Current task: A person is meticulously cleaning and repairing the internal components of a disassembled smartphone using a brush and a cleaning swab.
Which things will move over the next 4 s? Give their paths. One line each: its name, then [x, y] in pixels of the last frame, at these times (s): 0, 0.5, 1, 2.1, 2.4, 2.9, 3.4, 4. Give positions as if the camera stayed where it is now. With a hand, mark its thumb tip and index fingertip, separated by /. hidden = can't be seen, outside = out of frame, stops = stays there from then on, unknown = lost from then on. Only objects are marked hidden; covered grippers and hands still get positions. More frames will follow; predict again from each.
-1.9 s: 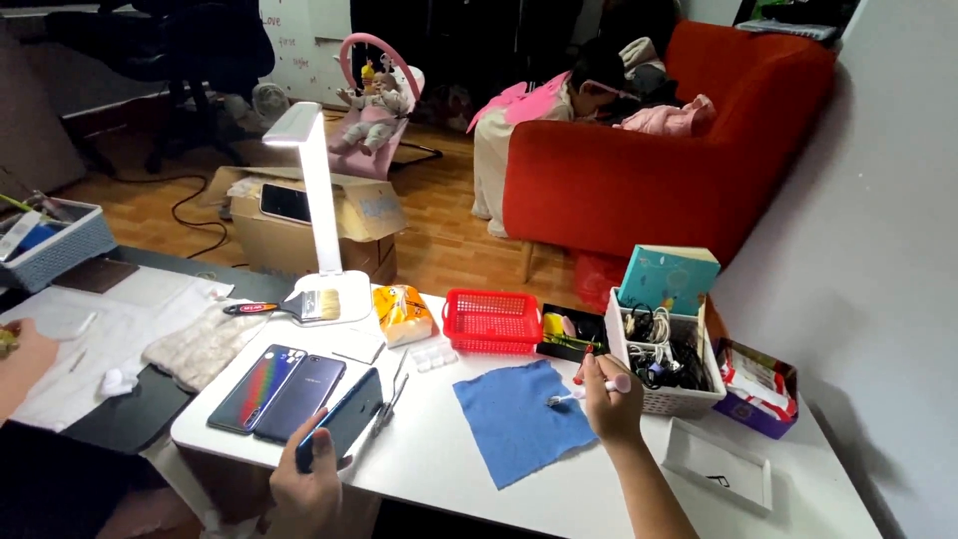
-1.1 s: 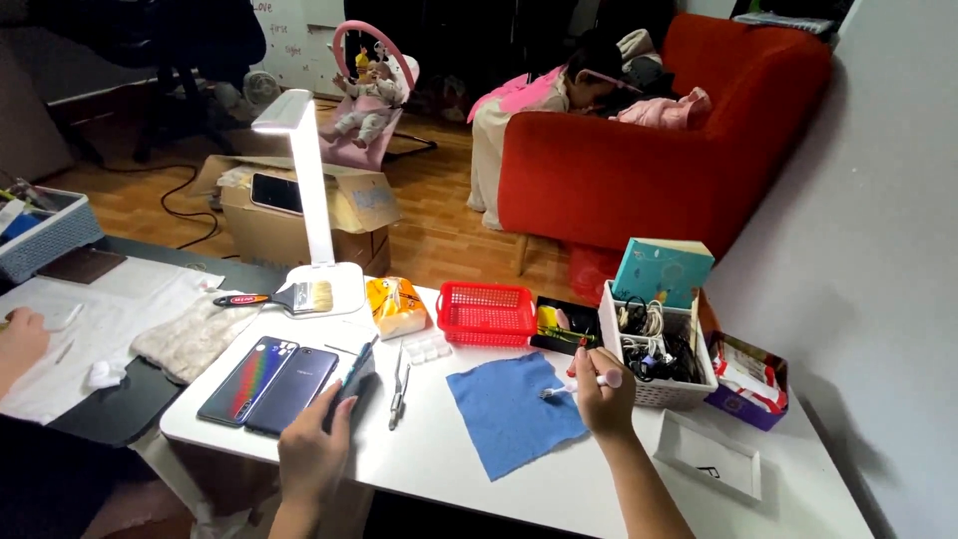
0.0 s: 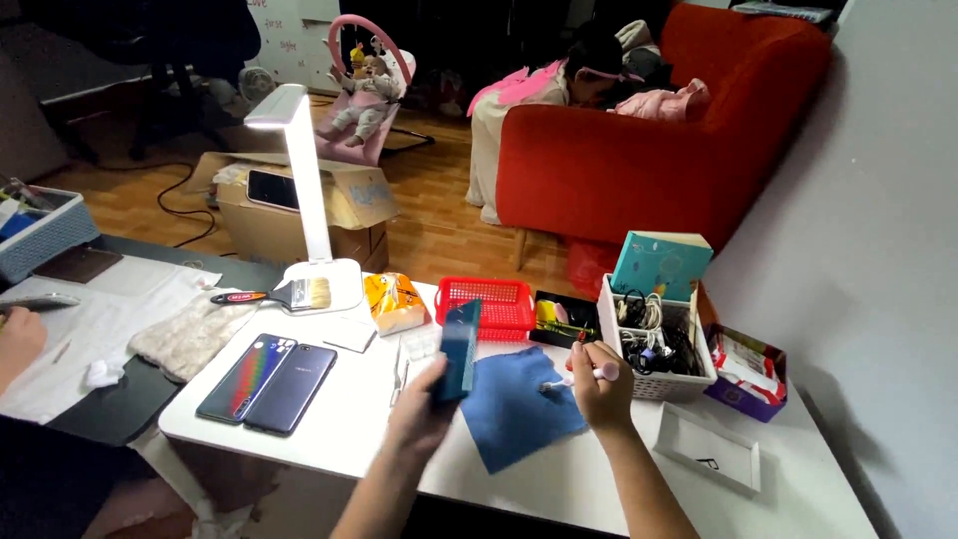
teal smartphone: [458, 350] [511, 368] [517, 372] [496, 365] [498, 368] [496, 365] [497, 379] [497, 378]
white and pink toothbrush: [578, 379] [580, 377] [559, 398] [527, 416] [530, 418] [530, 421] [535, 399] [543, 393]
left hand: [447, 358]/[464, 351] [509, 386]/[505, 355] [508, 387]/[512, 357] [469, 370]/[495, 358] [470, 372]/[499, 362] [496, 381]/[493, 351] [502, 390]/[489, 358] [494, 389]/[472, 356]
right hand: [580, 347]/[572, 374] [577, 348]/[567, 369] [562, 386]/[552, 366] [487, 424]/[515, 356] [493, 418]/[510, 365] [503, 418]/[513, 355] [524, 384]/[517, 360] [529, 376]/[522, 362]

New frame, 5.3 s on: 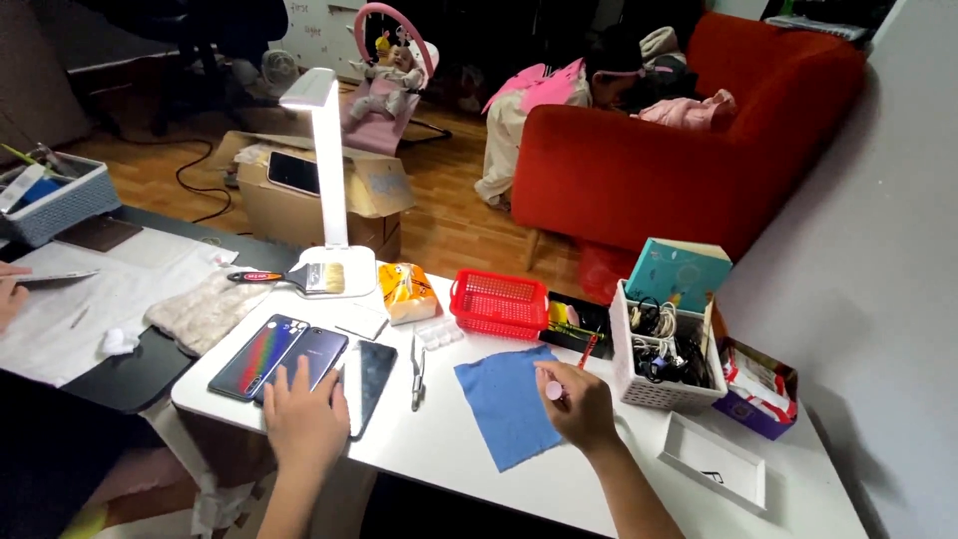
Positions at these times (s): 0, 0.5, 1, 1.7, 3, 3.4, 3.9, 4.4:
teal smartphone: [364, 386] [364, 386] [364, 386] [364, 386] [364, 386] [317, 375] [300, 364] [293, 369]
dark purple smartphone: [305, 367] [307, 367] [303, 373] [303, 373] [303, 373] [271, 362] [253, 353] [253, 351]
black smartphone body: [257, 356] [257, 356] [263, 356] [224, 409] [537, 416] stops
iridescent phone back cover: [257, 356] [257, 356] [263, 356] [224, 409] [537, 416] stops
white and pink toothbrush: [554, 389] [552, 390] [551, 389] [554, 386] [564, 371] [565, 371] [561, 374] [555, 379]
left hand: [339, 392]/[338, 370] [312, 392]/[305, 372] [283, 385]/[255, 370] [204, 437]/[212, 412] [516, 475]/[503, 401] [360, 403]/[349, 371] [351, 391]/[330, 359] [540, 472]/[519, 407]
right hand: [540, 375]/[535, 366] [538, 376]/[534, 367] [539, 376]/[534, 367] [540, 374]/[539, 360] [561, 366]/[558, 361] [560, 367]/[558, 364] [559, 372]/[555, 370] [560, 384]/[561, 391]

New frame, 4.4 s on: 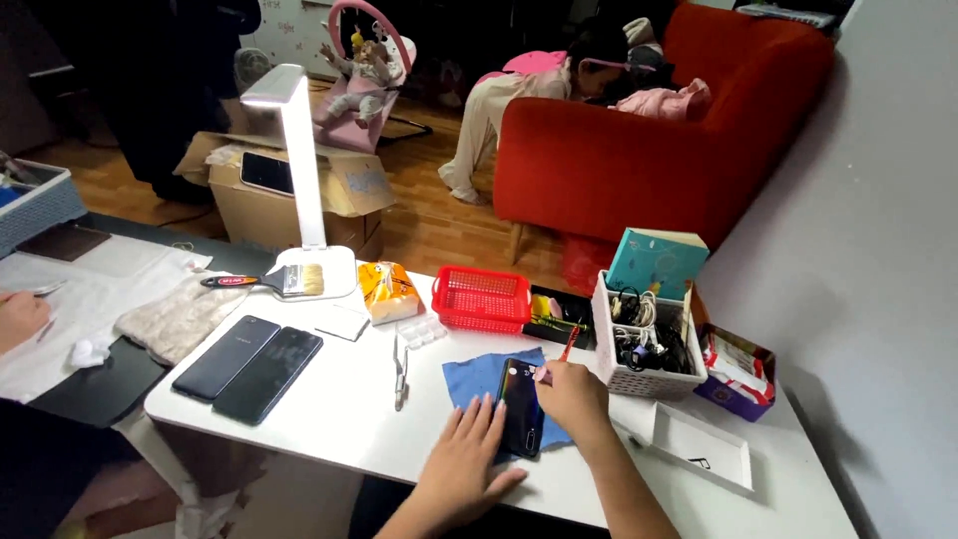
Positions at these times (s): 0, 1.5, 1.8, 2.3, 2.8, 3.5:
iridescent phone back cover: [521, 407] [521, 407] [521, 407] [493, 440] [524, 417] [476, 422]
white and pink toothbrush: [539, 373] [550, 360] [642, 300] [541, 378] [604, 347] [608, 453]
left hand: [526, 466]/[503, 403] [503, 473]/[495, 422] [504, 475]/[476, 404] [503, 477]/[472, 410] [502, 476]/[475, 409] [507, 499]/[479, 414]
right hand: [544, 378]/[545, 385] [534, 357]/[540, 361] [560, 339]/[568, 348] [499, 401]/[474, 375] [544, 389]/[521, 363] [504, 432]/[514, 440]

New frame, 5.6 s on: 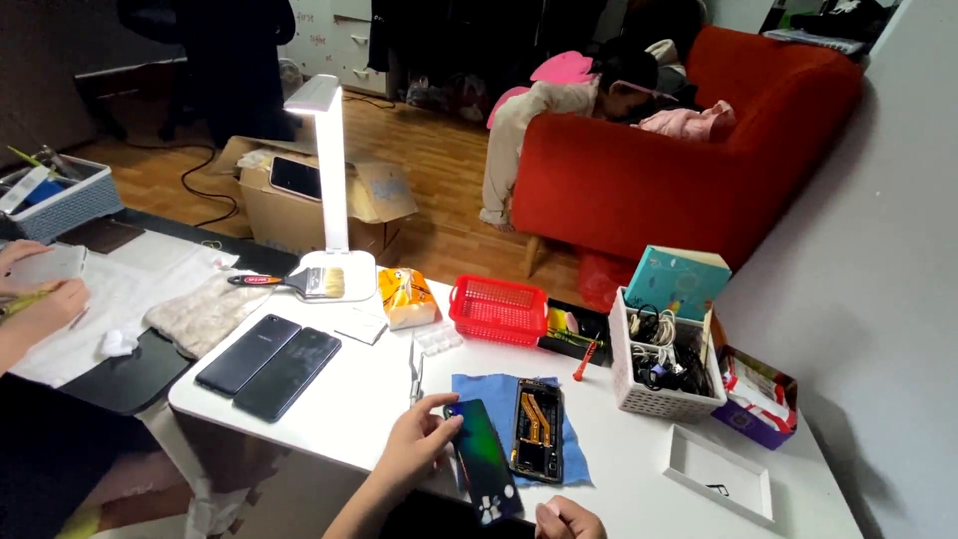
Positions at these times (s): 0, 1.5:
iridescent phone back cover: [482, 457] [477, 399]
white and pink toothbrush: [551, 512] [546, 375]
right hand: [535, 502]/[539, 535] [566, 371]/[559, 368]

